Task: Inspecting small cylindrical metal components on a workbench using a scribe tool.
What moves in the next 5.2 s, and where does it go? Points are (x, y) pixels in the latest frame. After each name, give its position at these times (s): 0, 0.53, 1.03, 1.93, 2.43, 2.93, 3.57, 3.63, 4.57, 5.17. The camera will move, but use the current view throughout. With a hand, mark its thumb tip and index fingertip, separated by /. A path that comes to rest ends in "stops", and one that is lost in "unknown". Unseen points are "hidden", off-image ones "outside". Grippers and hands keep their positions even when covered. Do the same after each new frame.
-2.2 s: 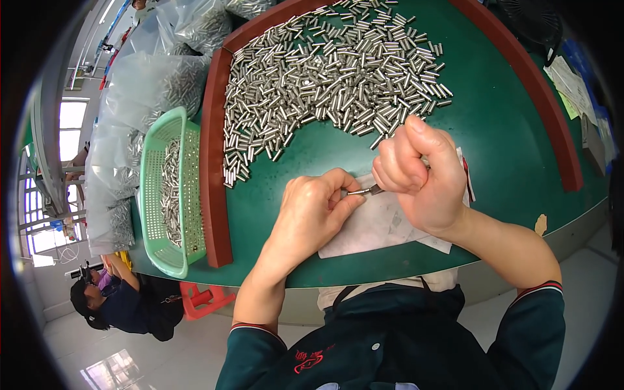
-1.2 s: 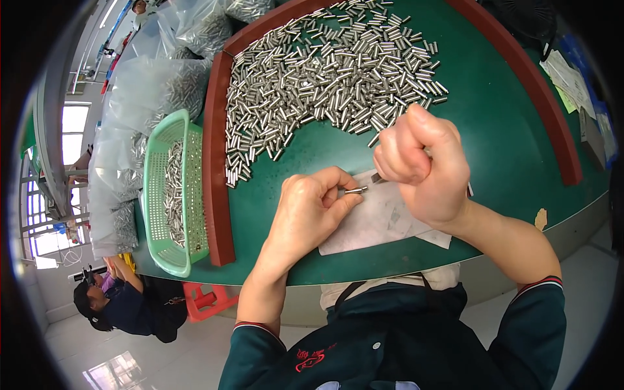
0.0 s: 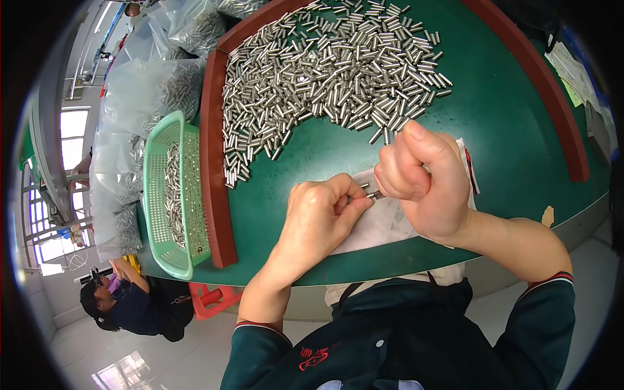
dark metal scribe tool: (379, 194) (378, 195) (392, 184) (394, 186) (389, 188) (391, 188) hidden hidden (395, 181) (392, 182)
small steel cylinder: (371, 196) (370, 195) (320, 159) (375, 187) (375, 188) (376, 190) hidden hidden (316, 151) (315, 158)
left hand: (361, 202)/(353, 203) (361, 201)/(350, 203) (316, 164)/(314, 158) (366, 196)/(358, 195) unknown

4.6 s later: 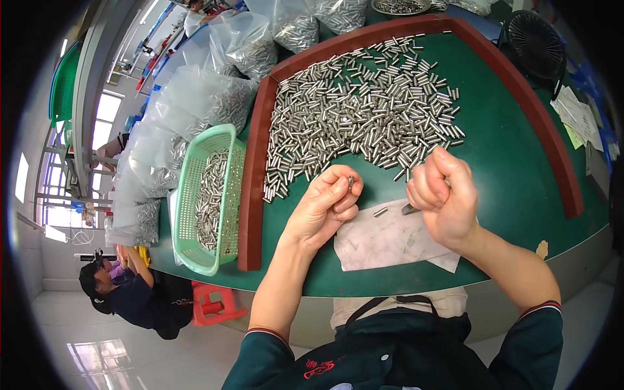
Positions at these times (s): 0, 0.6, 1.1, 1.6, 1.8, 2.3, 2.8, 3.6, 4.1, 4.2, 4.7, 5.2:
dark metal scribe tool: (409, 209) (406, 209) (408, 206) (408, 208) (415, 199) (423, 187) (418, 197) (411, 201) (409, 204) (402, 206) stops
small steel cylinder: (380, 212) (380, 212) (380, 212) (346, 186) hidden hidden hidden hidden hidden hidden hidden hidden
left hand: (340, 178)/(348, 179) (343, 179)/(350, 186) (377, 221)/(369, 209) (339, 182)/(346, 187) (342, 170)/(353, 184) (394, 184)/(390, 169) (367, 201)/(365, 195) (369, 174)/(357, 167) (376, 220)/(380, 211) (373, 224)/(374, 208) (380, 217)/(376, 215) (380, 218)/(374, 218)
right hand: (436, 147)/(445, 195) (437, 147)/(446, 195) (436, 144)/(446, 190) (438, 146)/(447, 193) (449, 136)/(455, 183) (462, 123)/(465, 171) (450, 136)/(455, 184) (441, 139)/(449, 188) (438, 147)/(447, 198) (436, 150)/(442, 202) unknown

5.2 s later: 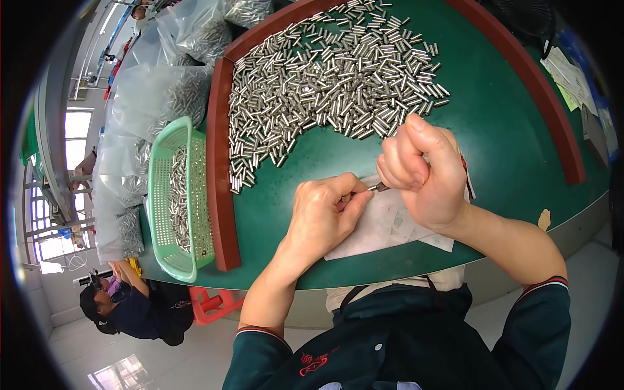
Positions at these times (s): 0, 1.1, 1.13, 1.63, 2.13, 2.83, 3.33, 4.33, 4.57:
dark metal scribe tool: (382, 186) (398, 184) (399, 184) (387, 189) (388, 188) hidden hidden (391, 193) (389, 194)
small steel cylinder: (372, 188) (365, 181) (363, 178) (303, 147) (303, 146) hidden hidden hidden hidden
handful of steel cylinders: hidden (329, 188) (323, 187) (311, 180) (298, 172) hidden hidden hidden hidden
left hand: (361, 196)/(354, 197) (355, 187)/(349, 187) (349, 184)/(344, 183) (292, 153)/(297, 146) (293, 147)/(308, 142) (136, 196)/(145, 188) (207, 122)/(201, 110) (318, 108)/(294, 74) (320, 131)/(298, 90)
right hand: (411, 114)/(425, 173) (413, 105)/(433, 164) stops

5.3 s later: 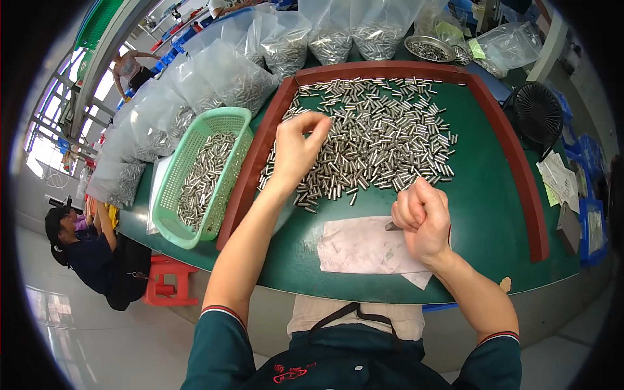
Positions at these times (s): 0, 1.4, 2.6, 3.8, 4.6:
left hand: (331, 127)/(329, 125) (413, 40)/(410, 40) (362, 200)/(364, 157) (388, 170)/(395, 159) (328, 185)/(326, 179)

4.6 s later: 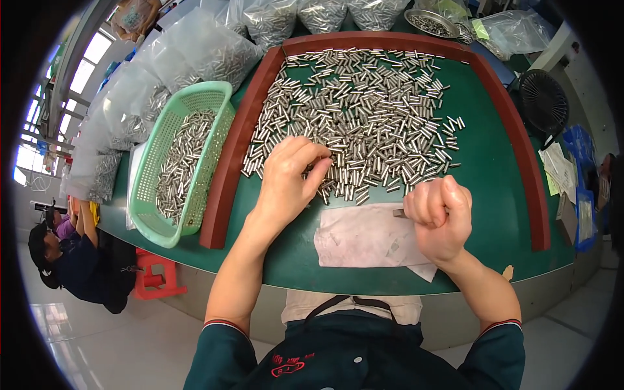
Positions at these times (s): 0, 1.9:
left hand: (324, 164)/(322, 159) (351, 187)/(358, 185)

